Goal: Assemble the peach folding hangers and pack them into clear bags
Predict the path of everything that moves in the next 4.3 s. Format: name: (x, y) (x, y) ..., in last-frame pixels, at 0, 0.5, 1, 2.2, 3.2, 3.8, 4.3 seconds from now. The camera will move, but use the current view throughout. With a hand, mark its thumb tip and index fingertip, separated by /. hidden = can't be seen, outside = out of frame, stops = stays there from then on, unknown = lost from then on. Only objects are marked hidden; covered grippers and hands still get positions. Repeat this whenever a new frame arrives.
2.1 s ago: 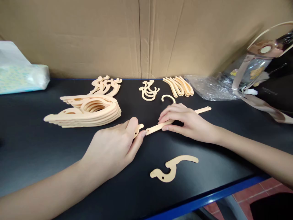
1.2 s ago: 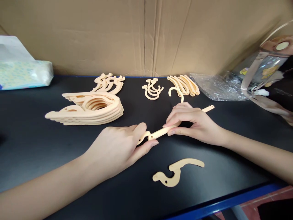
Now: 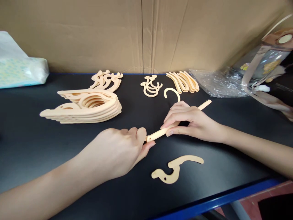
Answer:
peach folding hanger: (179, 122) (178, 124) (180, 120) (171, 117) (152, 133) (149, 128) (152, 127)
peach S-shaped hanger clip: (145, 140) (148, 133) (150, 126) hidden (153, 111) (155, 107) (156, 106)
peach S-shaped hanger clip: (176, 167) (176, 167) (176, 167) (176, 167) (176, 167) (175, 171) (200, 142)
left hand: (150, 140)/(135, 146) (151, 143)/(137, 148) (142, 141)/(161, 145) (143, 141)/(163, 136) (140, 125)/(147, 118) (146, 133)/(147, 133) (150, 132)/(148, 125)
right hand: (166, 136)/(164, 133) (165, 141)/(167, 137) (184, 129)/(174, 121) (173, 123)/(168, 109) (174, 155)/(163, 143) (180, 191)/(183, 178) (196, 149)/(205, 148)

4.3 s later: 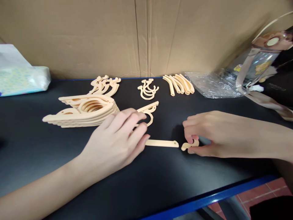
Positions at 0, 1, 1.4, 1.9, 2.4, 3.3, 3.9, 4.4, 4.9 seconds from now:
peach folding hanger: (147, 130) (140, 122) (140, 122) (139, 123) (138, 123) (137, 124) (138, 124) (137, 126) (154, 140)
peach S-shaped hanger clip: (151, 109) (150, 110) (150, 110) (150, 110) (147, 106) (145, 105) (145, 105) (145, 106) hidden
peach S-shaped hanger clip: (195, 142) (190, 133) (188, 137) (191, 137) (187, 136) (190, 144) (193, 145) (194, 143) (191, 143)
left hand: (145, 134)/(144, 127) (173, 144)/(177, 135) (173, 146)/(180, 142) (173, 145)/(178, 137) (172, 143)/(178, 134) (175, 146)/(177, 148) (174, 145)/(177, 147) (173, 144)/(175, 147) (168, 133)/(169, 121)
right hand: (190, 149)/(199, 148) (186, 141)/(194, 141) (185, 145)/(191, 144) (188, 146)/(195, 144) (187, 141)/(194, 143) (189, 153)/(195, 152) (185, 158)/(196, 153) (183, 159)/(196, 153) (190, 151)/(196, 153)

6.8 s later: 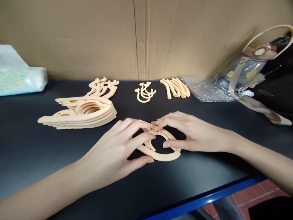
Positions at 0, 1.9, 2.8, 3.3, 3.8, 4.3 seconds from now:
peach folding hanger: (160, 145) hidden hidden hidden (74, 148) (74, 148)
peach S-shaped hanger clip: (146, 144) hidden hidden hidden (60, 153) (60, 153)
right hand: (163, 147)/(157, 133) (166, 144)/(161, 139) (166, 144)/(161, 139) (165, 144)/(160, 139) (164, 141)/(160, 135) (127, 90)/(122, 90)

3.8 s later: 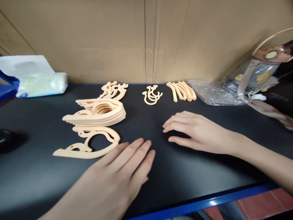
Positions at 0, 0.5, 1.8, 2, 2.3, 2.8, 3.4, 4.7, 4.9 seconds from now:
pair of peach hanger clips: hidden (120, 92) (123, 94) (131, 100) (143, 117) (159, 136) (158, 136) (163, 144) (163, 144)
peach hanger hook: hidden hidden hidden hidden (146, 101) (146, 101) (150, 113) (174, 142) (174, 142)
curved peach hanger arm: hidden hidden hidden hidden hidden hidden (170, 90) (172, 101) (175, 100)
curved peach hanger arm: hidden hidden hidden hidden hidden hidden (174, 89) (174, 98) (176, 98)
right hand: (170, 141)/(166, 135) (136, 93)/(131, 93) (128, 94)/(129, 95) (133, 98)/(134, 100) (147, 123)/(151, 126) (173, 131)/(166, 134) (162, 118)/(160, 120) (177, 104)/(179, 103) (182, 105)/(182, 106)

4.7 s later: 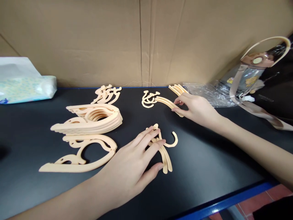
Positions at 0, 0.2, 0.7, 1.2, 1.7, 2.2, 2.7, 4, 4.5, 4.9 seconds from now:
pair of peach hanger clips: (163, 150) (163, 150) (166, 157) (167, 157) (167, 157) (167, 157) (167, 157) (170, 156) (176, 159) (179, 161)
peach hanger hook: (168, 143) (168, 143) (168, 143) (168, 143) (168, 143) (168, 143) (168, 143) (179, 135) (192, 133) (195, 95)
curved peach hanger arm: (169, 105) (172, 104) (163, 118) (161, 121) (160, 123) (163, 123) (164, 122) (163, 115) (163, 115) (171, 119)
curved peach hanger arm: (171, 102) (173, 102) (163, 115) (161, 118) (160, 119) (164, 120) (163, 118) (164, 112) stops
left hand: (160, 162)/(165, 144) (159, 161)/(164, 143) (159, 164)/(168, 148) (153, 151)/(163, 139) (157, 150)/(156, 131) (158, 153)/(156, 132) (164, 171)/(172, 154) (167, 172)/(170, 154) (170, 156)/(175, 145) (166, 123)/(163, 120)
right hand: (174, 108)/(176, 107) (179, 109)/(179, 109) (173, 118)/(168, 118) (173, 121)/(165, 120) (173, 124)/(166, 120) (170, 126)/(167, 122) (168, 122)/(163, 120) (182, 133)/(178, 138) (188, 135)/(190, 140) (194, 106)/(186, 109)

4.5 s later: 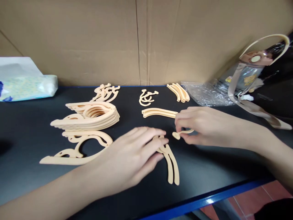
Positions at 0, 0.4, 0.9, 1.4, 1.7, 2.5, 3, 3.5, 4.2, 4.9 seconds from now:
peach hanger hook: (185, 131) (191, 93) (185, 101) (183, 102) (180, 110) (166, 123) (168, 126) (165, 131) (168, 126) (171, 129)
curved peach hanger arm: (159, 113) (167, 116) (161, 122) (168, 121) (154, 158) (144, 171) (151, 161) (157, 167) (156, 163) (155, 167)
left hand: (162, 151)/(168, 142) (162, 121)/(159, 118) (143, 120)/(142, 124) (148, 107)/(149, 106) (158, 118)/(158, 115) (168, 137)/(160, 125) (170, 141)/(172, 150) (174, 147)/(179, 157) (174, 143)/(173, 154) (174, 147)/(175, 154)
right hand: (182, 132)/(184, 137) (189, 104)/(182, 107) (181, 109)/(175, 108) (175, 121)/(173, 116) (170, 134)/(167, 126) (161, 150)/(158, 144) (166, 136)/(164, 130) (169, 144)/(174, 144) (168, 152)/(172, 147) (171, 157)/(166, 145)

